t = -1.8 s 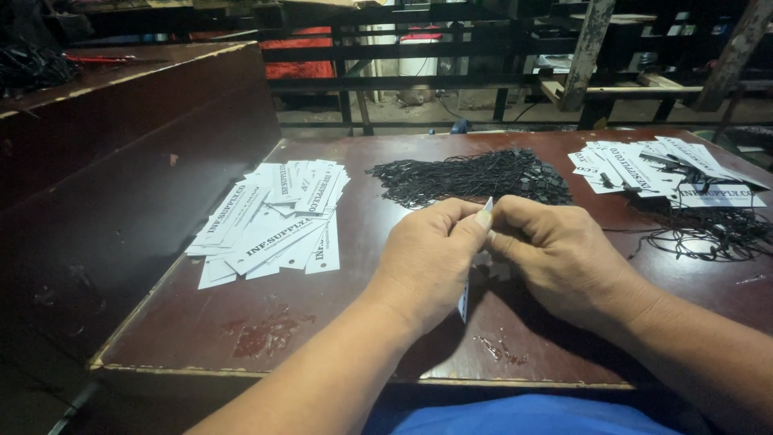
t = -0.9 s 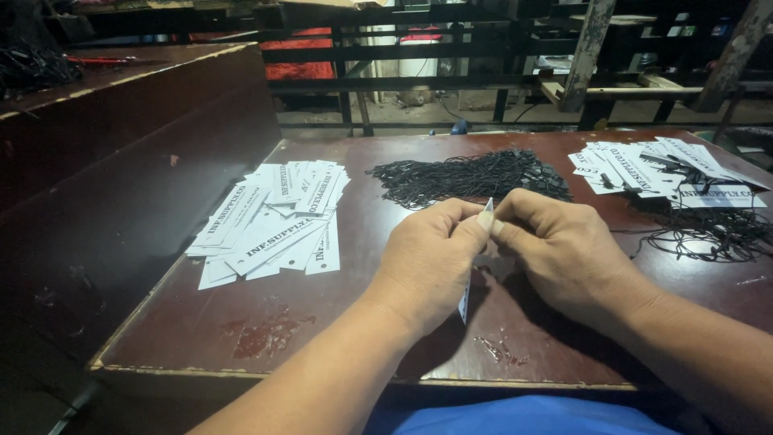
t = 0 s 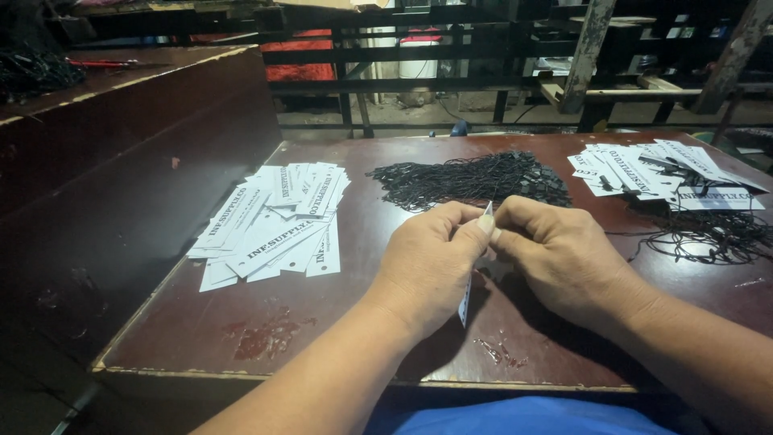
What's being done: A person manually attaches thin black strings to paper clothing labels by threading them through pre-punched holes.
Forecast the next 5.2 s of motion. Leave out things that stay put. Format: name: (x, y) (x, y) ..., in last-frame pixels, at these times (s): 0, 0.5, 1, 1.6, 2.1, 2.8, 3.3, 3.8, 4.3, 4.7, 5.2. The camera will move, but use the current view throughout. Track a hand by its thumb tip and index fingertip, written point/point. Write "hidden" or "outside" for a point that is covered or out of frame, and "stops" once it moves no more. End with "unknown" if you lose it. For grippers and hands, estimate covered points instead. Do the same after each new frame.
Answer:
white printed paper label: (472, 265) (473, 266) (473, 268) (473, 269) (474, 279) (471, 279) (468, 286) (468, 288) (479, 291) (481, 292) (488, 293)
left hand: (481, 217)/(490, 222) (486, 219)/(493, 222) (484, 220)/(494, 223) (489, 217)/(496, 225) (476, 227)/(493, 235) (469, 225)/(483, 237) (467, 226)/(479, 240) stops

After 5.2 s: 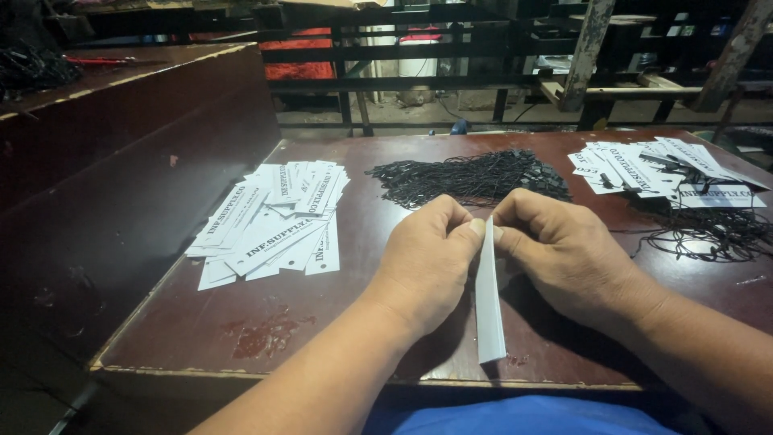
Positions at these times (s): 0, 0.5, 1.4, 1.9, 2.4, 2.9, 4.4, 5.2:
white printed paper label: (488, 290) (482, 293) (489, 291) (487, 287) (492, 288) (477, 285) (485, 289) (507, 287)
right hand: (487, 225)/(486, 238) (492, 246)/(494, 257) (490, 234)/(494, 247) (493, 231)/(485, 247) (497, 244)/(485, 248) (489, 237)/(486, 249) (495, 236)/(485, 255) (493, 261)/(475, 253)

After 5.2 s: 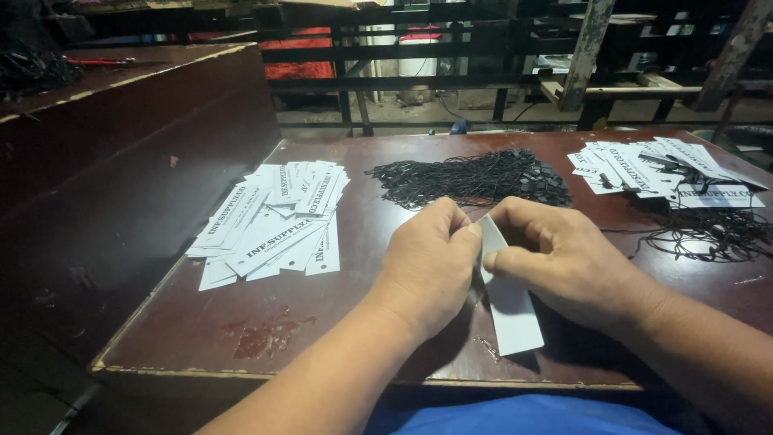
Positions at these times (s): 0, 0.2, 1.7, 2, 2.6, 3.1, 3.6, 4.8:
white printed paper label: (507, 288) (509, 280) (507, 264) (510, 256) (514, 250) (517, 243) (519, 242) (514, 247)
thin black tag string: hidden hidden (463, 222) (488, 222) (489, 220) (483, 202) (486, 199) (483, 212)
left hand: (471, 229)/(466, 248) (469, 226)/(465, 245) (443, 215)/(438, 222) (481, 237)/(482, 239) (478, 247)/(478, 258) (464, 224)/(459, 237) (450, 214)/(450, 228) (444, 225)/(433, 224)
right hand: (493, 261)/(475, 254) (503, 252)/(480, 248) (504, 240)/(485, 234) (507, 229)/(489, 224) (511, 223)/(489, 216) (518, 214)/(498, 209) (519, 217)/(498, 191) (514, 223)/(501, 196)

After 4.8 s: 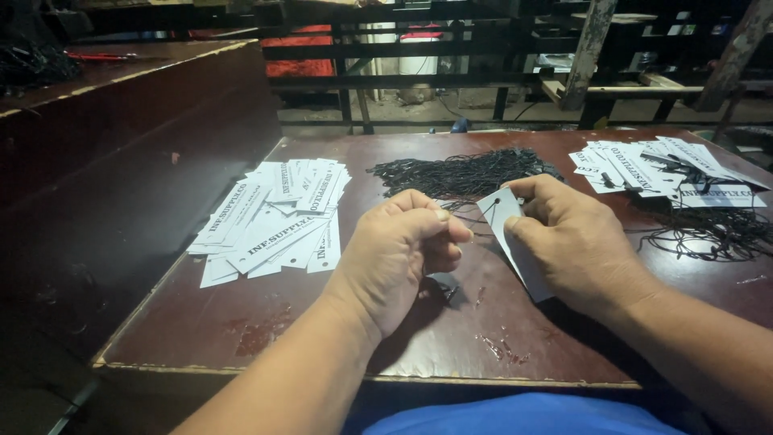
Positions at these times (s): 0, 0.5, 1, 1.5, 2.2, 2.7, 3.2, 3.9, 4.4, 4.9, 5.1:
white printed paper label: (517, 245) (532, 224) (571, 205) (593, 165) (632, 149) (671, 129) (701, 111) (676, 154) stops
thin black tag string: (486, 210) (503, 185) hidden hidden (593, 176) (643, 174) (710, 149) hidden hidden hidden hidden
left hand: (447, 223)/(436, 222) (418, 205)/(411, 212) (410, 206)/(412, 206) (423, 205)/(430, 219) (452, 222)/(446, 233) (470, 231)/(461, 248) stops
right hand: (516, 221)/(504, 194) (540, 219)/(513, 194) (589, 195)/(556, 176) (593, 211)/(565, 164) (620, 160)/(612, 161) (651, 166)/(655, 147) (717, 137)/(722, 117) (578, 206)/(568, 197) (556, 218)/(551, 215) (564, 221)/(560, 219) (559, 221)/(554, 220)

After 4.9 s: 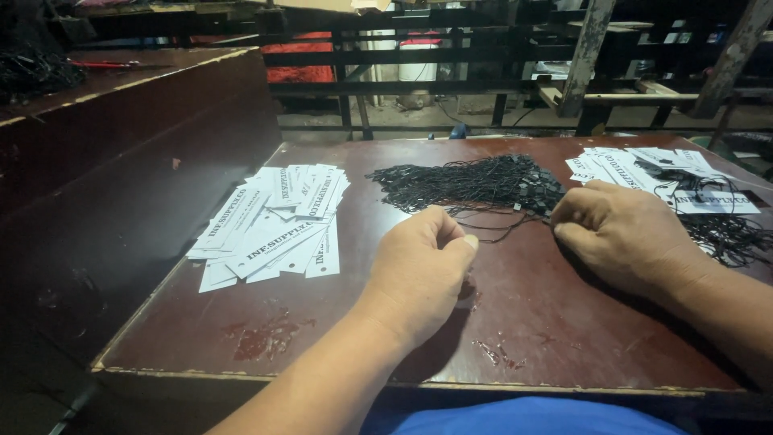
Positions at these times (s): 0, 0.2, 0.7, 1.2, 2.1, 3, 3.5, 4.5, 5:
thin black tag string: (505, 236) (505, 236) (505, 236) (505, 236) (505, 236) (507, 239) (507, 239) (507, 239) (518, 250)
left hand: (468, 239)/(460, 257) (467, 238)/(463, 257) (470, 238)/(464, 258) (469, 238)/(462, 259) (468, 239)/(462, 258) (469, 240)/(463, 258) (470, 239)/(462, 259) (522, 291)/(507, 271) (502, 268)/(527, 212)
right hand: (561, 228)/(557, 226) (556, 228)/(551, 227) (558, 227)/(550, 226) (553, 229)/(556, 233) (562, 221)/(572, 217) (551, 229)/(548, 222) (554, 232)/(553, 218) (541, 240)/(540, 230) (524, 269)/(515, 267)

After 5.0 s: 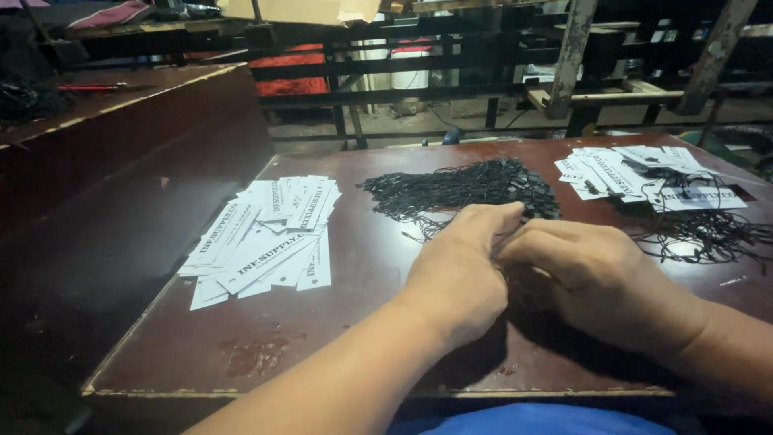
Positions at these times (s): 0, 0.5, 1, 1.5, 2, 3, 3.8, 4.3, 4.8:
thin black tag string: (499, 250) (519, 243) (498, 239) (498, 237) (499, 237) (465, 223) (474, 232) (474, 233) (465, 231)
left hand: (493, 267)/(517, 210) (514, 267)/(502, 273) (455, 216)/(463, 237) (436, 213)/(445, 232) (431, 230)/(450, 217) (471, 246)/(472, 197) (482, 247)/(488, 233) (477, 240)/(480, 236) (478, 243)/(484, 230)
right hand: (515, 268)/(505, 266) (539, 239)/(532, 235) (573, 221)/(559, 215) (583, 213)/(567, 209) (593, 208)/(579, 205) (471, 277)/(465, 238) (485, 260)/(506, 264) (483, 259)/(495, 266) (483, 265)/(485, 256)

